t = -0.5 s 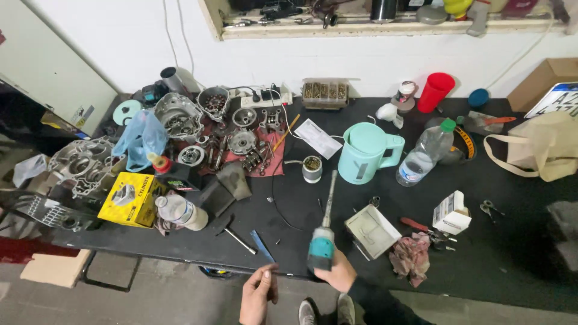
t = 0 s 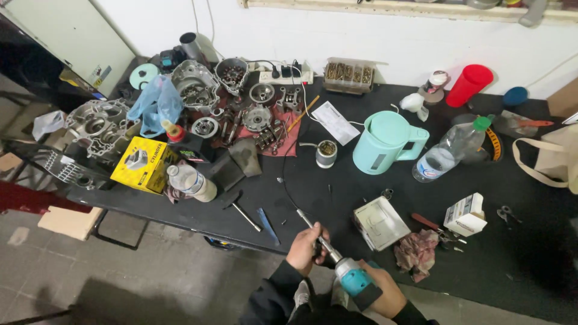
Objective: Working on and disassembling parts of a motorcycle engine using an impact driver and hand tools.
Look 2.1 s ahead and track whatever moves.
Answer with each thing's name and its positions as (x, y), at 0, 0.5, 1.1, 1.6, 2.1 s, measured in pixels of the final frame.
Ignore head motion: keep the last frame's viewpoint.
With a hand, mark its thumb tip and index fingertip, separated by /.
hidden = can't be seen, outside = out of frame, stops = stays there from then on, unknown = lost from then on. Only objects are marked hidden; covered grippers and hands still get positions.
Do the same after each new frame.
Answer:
teal cordless impact driver: (356, 281) (385, 294) (350, 269) (282, 279) (207, 318)
long steel socket extension: (313, 229) (306, 201) stops
short steel socket: (317, 250) (300, 246) (276, 241) (204, 296) outside
left hand: (314, 222)/(323, 236) (299, 202)/(301, 205) (260, 238)/(278, 233) (188, 299)/(207, 280) outside
right hand: (353, 284)/(349, 273) (382, 294)/(377, 284) (337, 282)/(332, 276) (279, 299)/(271, 294) outside

